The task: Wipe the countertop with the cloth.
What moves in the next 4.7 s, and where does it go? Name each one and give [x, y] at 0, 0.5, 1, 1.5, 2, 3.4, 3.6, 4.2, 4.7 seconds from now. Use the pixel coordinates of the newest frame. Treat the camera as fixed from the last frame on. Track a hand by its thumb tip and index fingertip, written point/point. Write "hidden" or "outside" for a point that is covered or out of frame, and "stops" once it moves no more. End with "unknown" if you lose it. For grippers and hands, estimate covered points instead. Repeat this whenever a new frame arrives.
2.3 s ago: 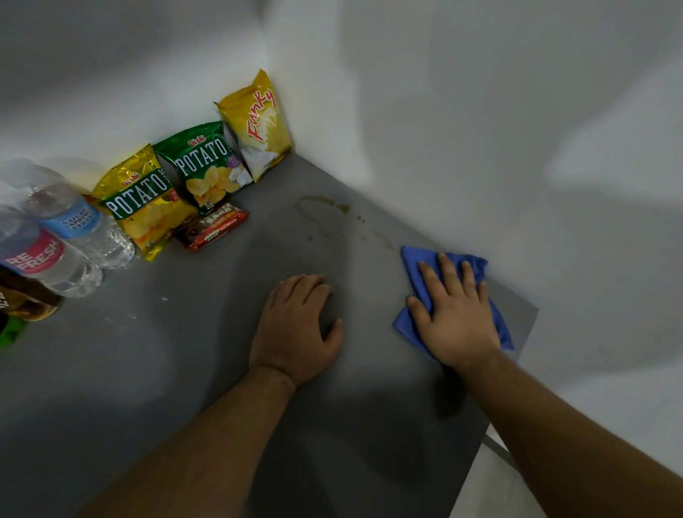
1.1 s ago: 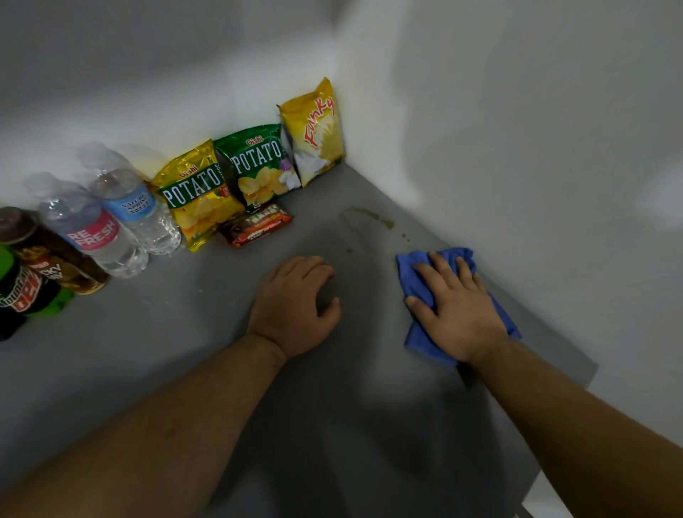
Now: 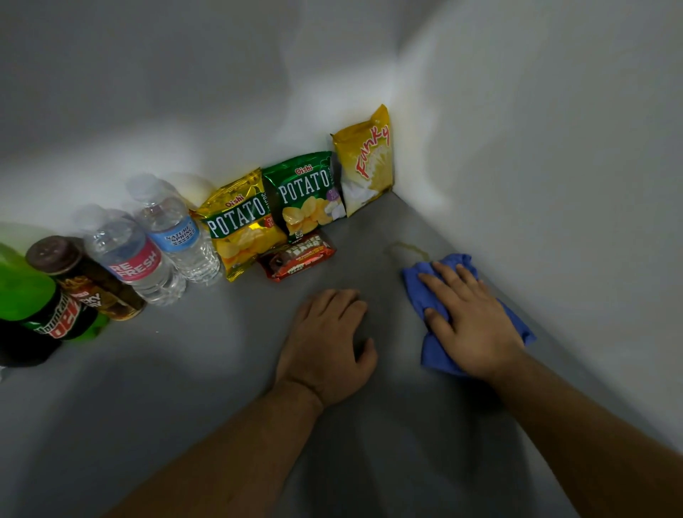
blue cloth: [461, 312] [442, 306] [424, 292] [394, 276] [404, 297] outside outside outside outside
left hand: [369, 341]/[359, 306] [369, 339]/[358, 306] [368, 340]/[359, 306] [364, 340]/[359, 316] [236, 409]/[234, 383] outside outside outside outside
right hand: [428, 309]/[423, 274] [417, 306]/[407, 275] [399, 295]/[390, 267] [366, 279]/[360, 253] [372, 293]/[372, 261] outside outside outside outside

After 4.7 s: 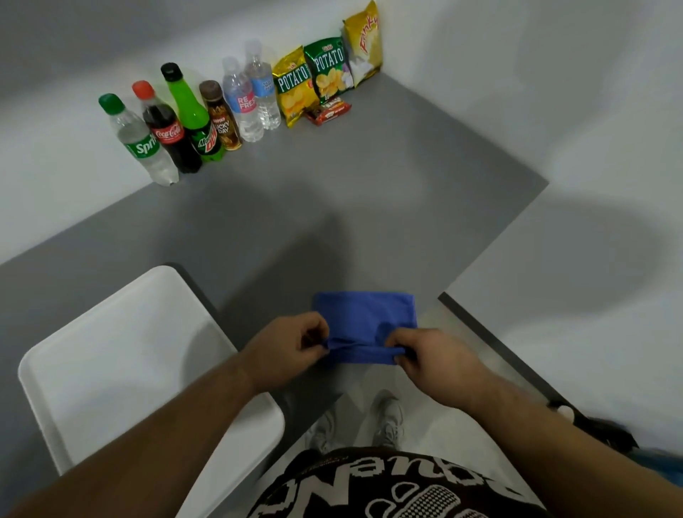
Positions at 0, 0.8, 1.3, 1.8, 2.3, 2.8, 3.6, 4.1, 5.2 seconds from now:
blue cloth: [365, 326] [353, 319] [275, 292] [233, 190] [306, 154] [363, 134] [424, 117] [493, 168] [410, 259]
left hand: [325, 350]/[324, 343] [267, 310]/[266, 293] [209, 280]/[215, 272] [192, 224]/[189, 202] [243, 205]/[246, 186] [319, 168]/[316, 157] [355, 167]/[352, 156] [381, 182]/[379, 170] [360, 212]/[357, 207]
right hand: [396, 355]/[387, 352] [376, 350]/[334, 325] [267, 331]/[240, 293] [216, 202]/[206, 180] [290, 158]/[285, 139] [351, 138]/[345, 121] [409, 112]/[413, 99] [482, 164]/[488, 150] [398, 272]/[393, 245]

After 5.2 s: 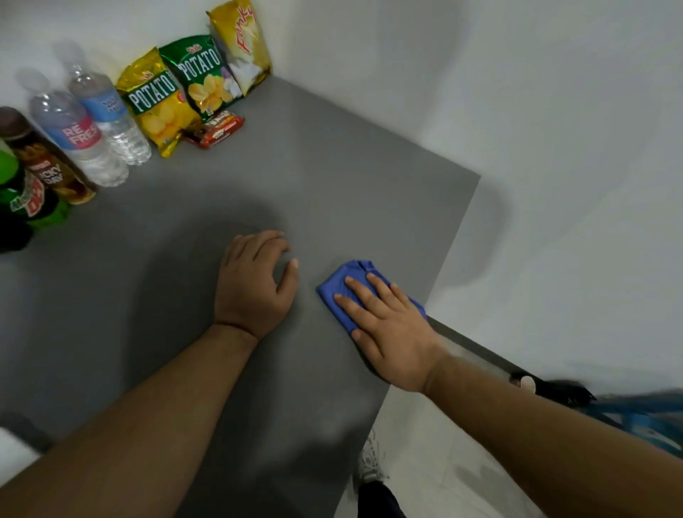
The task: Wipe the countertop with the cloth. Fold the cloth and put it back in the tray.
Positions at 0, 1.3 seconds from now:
blue cloth: [365, 304] outside
left hand: [288, 260]/[282, 252] outside
right hand: [356, 326]/[340, 290] [337, 517]/[336, 507]

